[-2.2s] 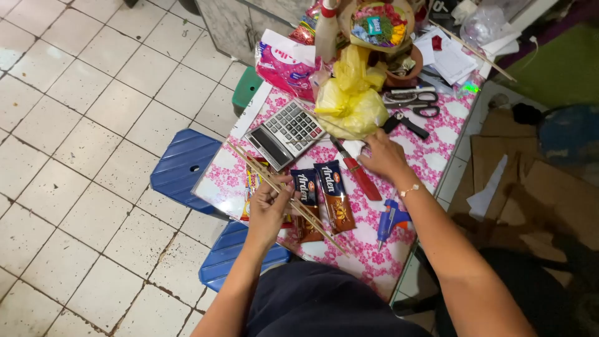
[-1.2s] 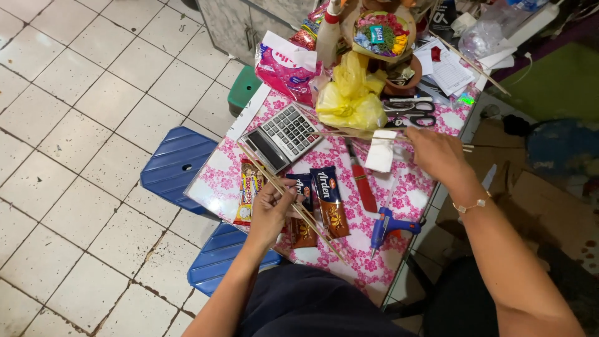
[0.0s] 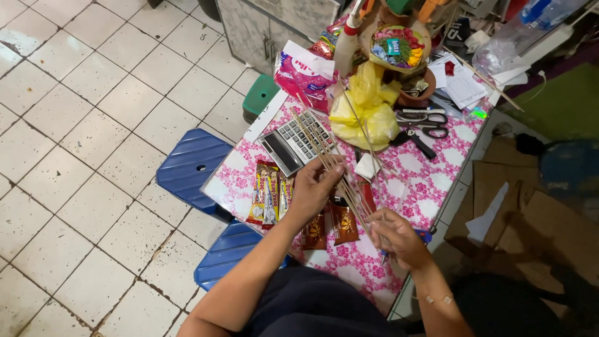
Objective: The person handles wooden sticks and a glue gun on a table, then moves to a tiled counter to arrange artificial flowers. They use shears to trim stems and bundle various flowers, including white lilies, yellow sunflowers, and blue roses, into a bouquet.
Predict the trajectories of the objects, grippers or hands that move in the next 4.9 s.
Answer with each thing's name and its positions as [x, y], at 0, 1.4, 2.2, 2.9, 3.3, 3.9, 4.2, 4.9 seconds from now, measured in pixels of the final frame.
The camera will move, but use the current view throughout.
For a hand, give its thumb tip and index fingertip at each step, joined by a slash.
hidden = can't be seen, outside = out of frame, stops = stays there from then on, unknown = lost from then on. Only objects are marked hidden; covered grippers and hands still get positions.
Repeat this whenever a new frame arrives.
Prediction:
bundle of wooden sticks: [339, 180] [338, 185] [340, 192] [336, 195] [337, 191] [322, 178] [314, 177] [298, 176]
left hand: [339, 169]/[339, 161] [338, 171]/[337, 160] [339, 176]/[338, 164] [336, 178]/[339, 167] [338, 178]/[340, 167] [315, 172]/[324, 161] [302, 165]/[320, 170] [287, 147]/[310, 159]
right hand: [374, 222]/[367, 221] [367, 219]/[363, 220] [365, 219]/[362, 226] [374, 212]/[371, 214] [363, 216]/[359, 211] [344, 215]/[337, 190] [332, 215]/[330, 189] [376, 203]/[367, 196]

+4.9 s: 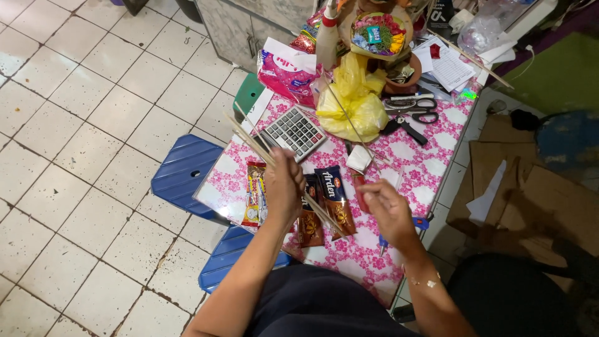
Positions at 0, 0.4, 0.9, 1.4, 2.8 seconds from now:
bundle of wooden sticks: [285, 176] [296, 174] [273, 180] [270, 180] [375, 254]
left hand: [271, 148]/[296, 158] [322, 164]/[327, 156] [258, 158]/[272, 154] [257, 158]/[270, 152] [386, 258]/[375, 260]
right hand: [367, 196]/[357, 190] [350, 208]/[341, 198] [454, 163]/[460, 151] [366, 154]/[368, 146] [360, 271]/[357, 254]

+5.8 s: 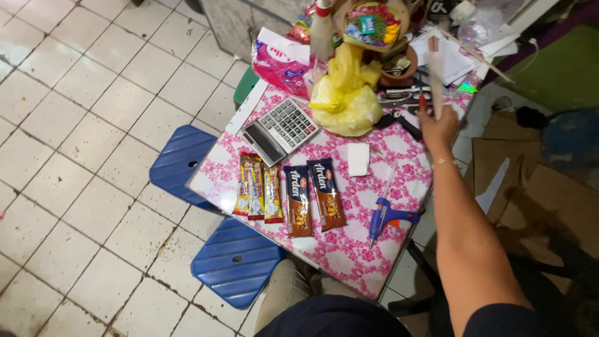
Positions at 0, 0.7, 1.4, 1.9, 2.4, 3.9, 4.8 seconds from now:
bundle of wooden sticks: [436, 84] [379, 145] [344, 196] [338, 197] [343, 197] stops
blue glue gun: [386, 216] [386, 216] [386, 216] [386, 216] [386, 216] [432, 199] [382, 262]
red utility knife: [422, 103] [422, 121] stops
folded white paper: [358, 159] [385, 158] [403, 148] stops
Arden cookie packet: [299, 200] [299, 200] [292, 193] [291, 189] [290, 192] [299, 206] [299, 206]
right hand: [418, 117]/[433, 112] [384, 161]/[387, 155] [344, 232]/[352, 209] [327, 231]/[329, 203] [316, 242]/[313, 223] [416, 208]/[413, 210] [365, 274]/[362, 276]

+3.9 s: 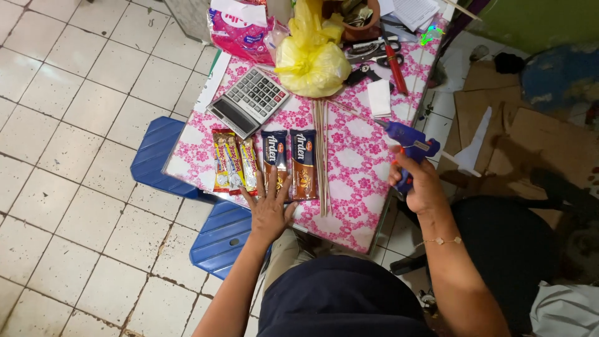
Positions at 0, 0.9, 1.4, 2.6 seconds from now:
blue glue gun: [410, 142] [365, 207] [369, 213] [384, 160]
left hand: [296, 203]/[291, 177] [349, 197]/[293, 157] [343, 199]/[295, 160] [379, 196]/[360, 170]
right hand: [396, 154]/[393, 157] [352, 224]/[351, 228] [355, 231]/[353, 235] [395, 167]/[358, 164]

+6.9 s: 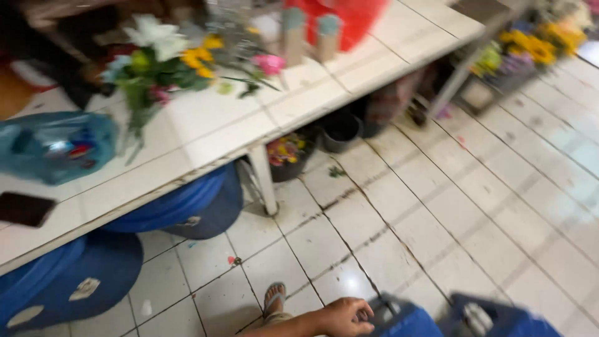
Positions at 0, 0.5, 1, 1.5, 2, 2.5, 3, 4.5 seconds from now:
clear plastic wrap: [234, 28] [234, 28] [236, 6] outside [250, 56] [218, 34] stops
artificial white lily bunch: [150, 70] [150, 70] [150, 70] [150, 70] [150, 70] [161, 81] [242, 66] [155, 76]
left hand: [372, 324]/[372, 317] [273, 169]/[274, 165] [261, 45]/[236, 25] [203, 50]/[204, 39] [256, 106]/[258, 93] [164, 120]/[129, 109] [219, 110]/[219, 95] [161, 118]/[152, 119]

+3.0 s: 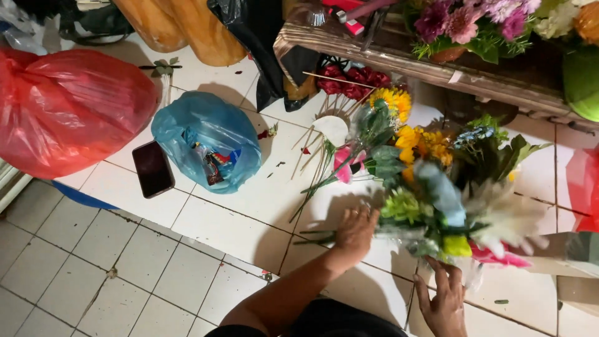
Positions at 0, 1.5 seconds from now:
artificial white lily bunch: [435, 215] [340, 126]
left hand: [359, 230]/[377, 209] [305, 174]/[298, 165]
right hand: [416, 280]/[427, 258] [432, 248]/[468, 222]

